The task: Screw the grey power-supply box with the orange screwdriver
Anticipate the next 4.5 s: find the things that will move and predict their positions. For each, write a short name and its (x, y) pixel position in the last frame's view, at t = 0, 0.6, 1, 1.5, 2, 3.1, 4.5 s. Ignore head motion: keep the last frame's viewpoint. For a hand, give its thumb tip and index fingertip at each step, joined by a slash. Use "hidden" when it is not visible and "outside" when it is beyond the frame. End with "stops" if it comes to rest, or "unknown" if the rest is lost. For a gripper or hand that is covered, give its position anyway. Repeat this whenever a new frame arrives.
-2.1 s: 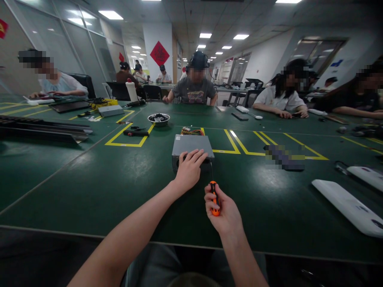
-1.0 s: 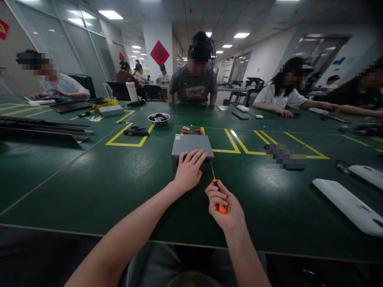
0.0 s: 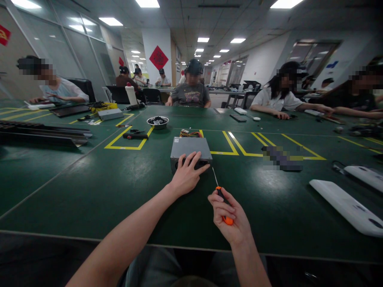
orange and black screwdriver: (220, 194) (206, 192) (214, 189) (213, 188) (214, 188) (218, 183) (219, 185)
left hand: (198, 175)/(210, 165) (192, 166)/(199, 155) (192, 166)/(199, 156) (192, 167)/(198, 156) (192, 167)/(199, 156) (192, 167)/(199, 156) (196, 171)/(208, 159)
right hand: (220, 191)/(219, 191) (207, 189)/(206, 190) (214, 187)/(213, 187) (213, 187)/(212, 186) (217, 190)/(210, 185) (218, 196)/(217, 185) (221, 198)/(219, 187)

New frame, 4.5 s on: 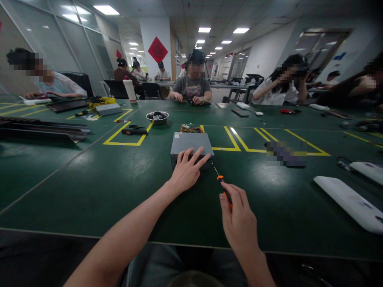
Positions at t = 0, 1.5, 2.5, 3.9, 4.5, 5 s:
orange and black screwdriver: (222, 183) (224, 180) (224, 182) (211, 185) (207, 187) (207, 202)
left hand: (198, 168)/(210, 156) (200, 174)/(211, 161) (204, 174)/(211, 161) (194, 165)/(201, 152) (194, 169)/(202, 154) (194, 176)/(202, 161)
right hand: (224, 197)/(222, 184) (228, 193)/(224, 183) (224, 192)/(225, 182) (213, 193)/(213, 184) (205, 195)/(208, 189) (208, 204)/(207, 203)

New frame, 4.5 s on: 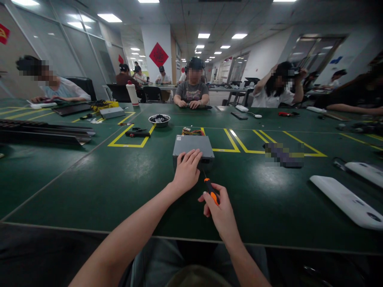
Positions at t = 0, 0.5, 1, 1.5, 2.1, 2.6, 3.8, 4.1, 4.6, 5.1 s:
orange and black screwdriver: (208, 184) (209, 197) (209, 199) (205, 199) stops
right hand: (207, 191)/(209, 186) (210, 199)/(209, 198) (210, 194)/(205, 199) (204, 194)/(201, 196) (207, 194)/(202, 193) (206, 194)/(201, 193) (207, 192)/(202, 192) stops

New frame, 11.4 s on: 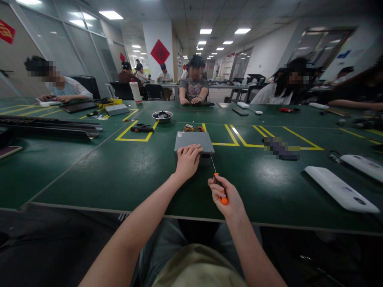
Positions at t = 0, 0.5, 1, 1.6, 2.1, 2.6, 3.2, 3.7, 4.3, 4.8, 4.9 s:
left hand: (198, 156)/(203, 151) (194, 151)/(193, 140) (184, 147)/(178, 139) (185, 147)/(188, 139) (195, 154)/(196, 149) (200, 157)/(198, 148) (198, 157)/(202, 149) (204, 158)/(202, 151) (208, 159)/(206, 147) stops

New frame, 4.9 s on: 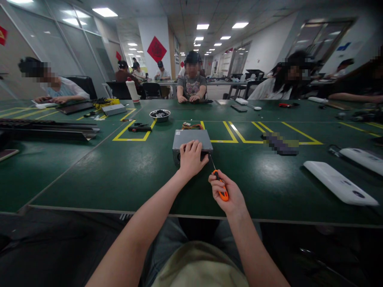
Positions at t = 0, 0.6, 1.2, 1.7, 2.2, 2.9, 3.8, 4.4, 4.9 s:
orange and black screwdriver: (217, 176) (219, 176) (208, 176) (206, 176) (204, 176) (201, 177) stops
left hand: (206, 155)/(204, 145) (208, 154)/(204, 146) (196, 156)/(200, 143) (194, 155)/(199, 144) (194, 156)/(198, 148) (201, 160)/(199, 163) (192, 155)/(201, 148) stops
right hand: (217, 173)/(217, 173) (220, 173)/(217, 172) (210, 173)/(207, 174) (207, 172)/(204, 174) (205, 173)/(203, 173) (202, 174)/(200, 174) (201, 178)/(198, 177) (202, 178)/(198, 176) (200, 181)/(195, 177)

